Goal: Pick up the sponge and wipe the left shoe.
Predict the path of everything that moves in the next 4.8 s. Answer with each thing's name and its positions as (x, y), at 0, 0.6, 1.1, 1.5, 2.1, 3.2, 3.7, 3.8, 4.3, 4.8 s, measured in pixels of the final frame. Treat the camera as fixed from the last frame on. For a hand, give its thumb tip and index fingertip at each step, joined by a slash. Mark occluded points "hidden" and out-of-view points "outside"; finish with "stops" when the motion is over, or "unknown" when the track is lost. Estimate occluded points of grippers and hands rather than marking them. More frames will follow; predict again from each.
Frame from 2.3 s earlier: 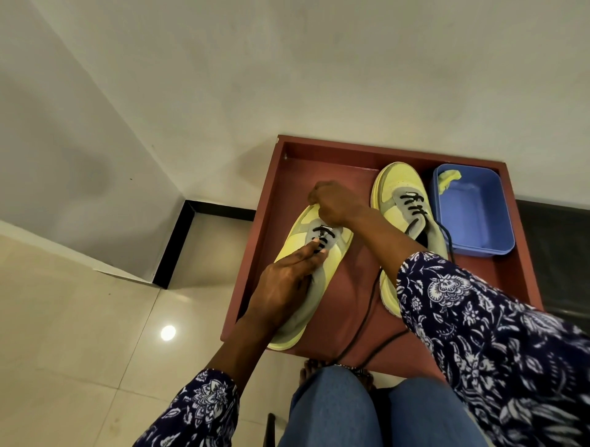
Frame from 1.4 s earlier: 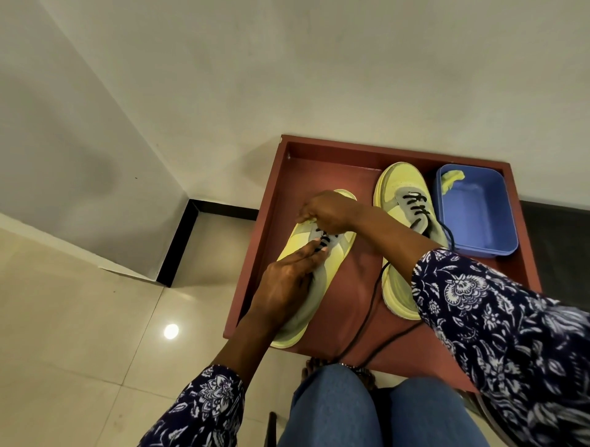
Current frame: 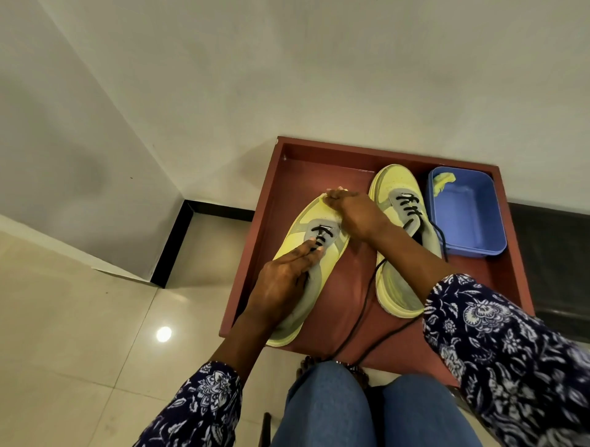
small yellow sponge wipe: (330, 195) (335, 197) (336, 213) (339, 223) (337, 242) (351, 202) (343, 252) (340, 258) (349, 206) hidden
right hand: (341, 211)/(324, 186) (342, 203)/(335, 190) (343, 224)/(335, 202) (346, 236)/(342, 212) (339, 254)/(341, 233) (361, 214)/(354, 198) (340, 268)/(330, 265) (337, 272)/(328, 273) (353, 215)/(351, 203) (325, 197)/(316, 194)

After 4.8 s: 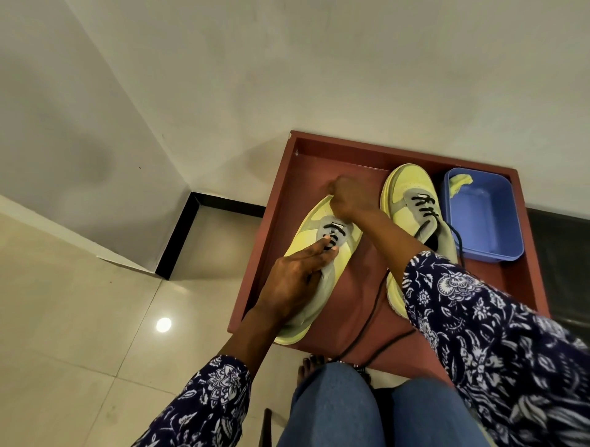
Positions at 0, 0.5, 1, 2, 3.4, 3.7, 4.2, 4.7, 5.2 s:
small yellow sponge wipe: hidden hidden hidden (314, 217) (345, 209) (349, 219) (352, 191) (346, 190) (341, 190)
right hand: (338, 195)/(328, 192) (317, 218)/(302, 225) (318, 224)/(301, 230) (323, 213)/(304, 217) (352, 223)/(341, 202) (357, 224)/(346, 208) (361, 197)/(351, 185) (310, 217)/(298, 226) (351, 192)/(334, 188)

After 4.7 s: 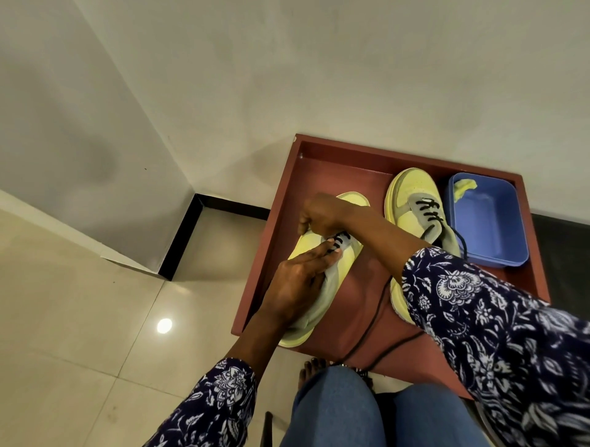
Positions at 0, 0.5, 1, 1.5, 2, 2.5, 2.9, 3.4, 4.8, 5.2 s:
small yellow sponge wipe: (351, 194) (345, 194) (367, 221) (352, 266) (364, 235) (331, 296) (315, 326) (344, 280) (350, 292) (365, 302)
left hand: (320, 264)/(336, 248) (320, 263)/(334, 245) (319, 263)/(334, 246) (319, 264)/(331, 242) (319, 263)/(332, 242) (319, 262)/(331, 239) (316, 263)/(330, 239) (316, 264)/(331, 241) (319, 263)/(333, 249) (321, 249)/(323, 244)
right hand: (314, 220)/(302, 229) (356, 195)/(338, 191) (367, 232)/(365, 222) (351, 271)/(351, 253) (367, 247)/(366, 232) (332, 303)/(320, 293) (315, 329)/(308, 326) (344, 284)/(338, 269) (353, 300)/(354, 281) (371, 309)/(369, 289)

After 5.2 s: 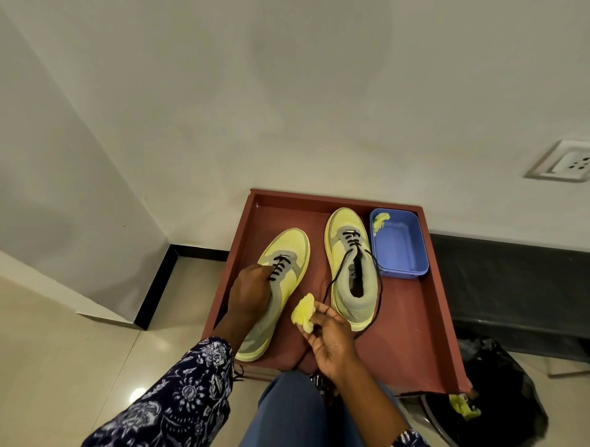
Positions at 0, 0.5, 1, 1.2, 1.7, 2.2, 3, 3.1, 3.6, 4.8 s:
yellow and grey sneaker: (272, 289) (264, 289) (250, 262) (259, 262) (281, 277) (274, 281) (280, 278) stops
small yellow sponge wipe: (303, 312) (325, 313) (334, 324) (334, 328) (311, 345) (295, 354) (294, 323) (297, 307) (295, 300) (270, 338)
left hand: (266, 274)/(271, 272) (258, 255)/(270, 248) (238, 244)/(254, 240) (246, 251)/(254, 250) (253, 267)/(266, 268) (261, 276)/(268, 273) (284, 273)/(277, 241) (284, 273)/(278, 242) (283, 272)/(275, 242) (282, 278)/(273, 247)
right hand: (308, 317)/(306, 302) (328, 317)/(328, 300) (338, 330)/(336, 312) (338, 335)/(336, 318) (314, 349)/(307, 338) (298, 351)/(294, 342) (297, 326)/(292, 313) (302, 315)/(295, 302) (306, 308)/(298, 295) (269, 370)/(267, 354)

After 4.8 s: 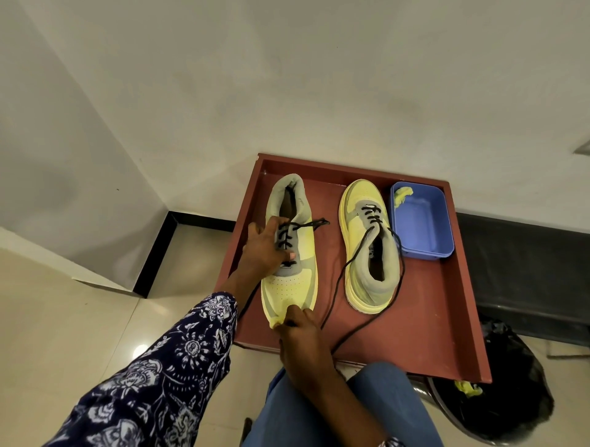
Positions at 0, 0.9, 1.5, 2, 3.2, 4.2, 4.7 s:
yellow and grey sneaker: (289, 253) (290, 251) (281, 261) stops
small yellow sponge wipe: (279, 318) (313, 260) (303, 304) (303, 302) (306, 275) (299, 249) (296, 260)
left hand: (294, 255)/(284, 220) (292, 254)/(286, 219) (281, 261)/(271, 218) (290, 243)/(264, 218) (289, 249)/(270, 225) stops
right hand: (278, 350)/(276, 334) (322, 262)/(314, 255) (299, 306)/(300, 300) (304, 304)/(299, 298) (306, 282)/(302, 273) (307, 259)/(301, 247) (299, 275)/(290, 261)

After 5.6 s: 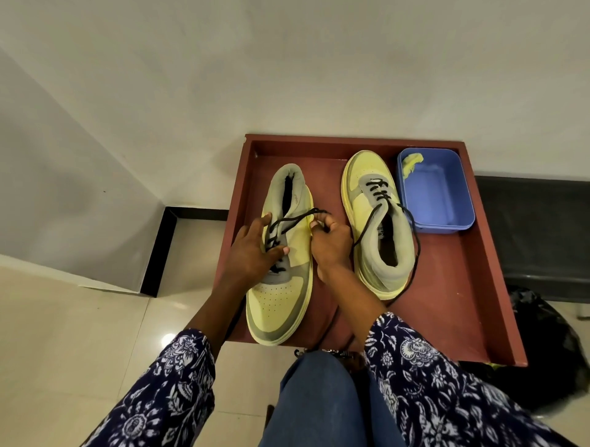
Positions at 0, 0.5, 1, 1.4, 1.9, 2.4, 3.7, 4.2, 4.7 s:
yellow and grey sneaker: (282, 253) (282, 255) (275, 264) stops
small yellow sponge wipe: (313, 227) (313, 270) (308, 293) (325, 267) (307, 233) (304, 266) (312, 215) (306, 229) (307, 214)
left hand: (287, 244)/(267, 211) (286, 244)/(266, 213) (274, 250)/(271, 213) (274, 263)/(292, 228) (289, 261)/(289, 258) (286, 236)/(280, 224) (280, 241)/(280, 238) stops
right hand: (312, 224)/(306, 217) (314, 279)/(308, 267) (310, 293)/(304, 281) (326, 271)/(321, 255) (310, 234)/(306, 223) (306, 270)/(303, 259) (318, 219)/(313, 210) (307, 241)/(309, 230) (311, 219)/(311, 207)

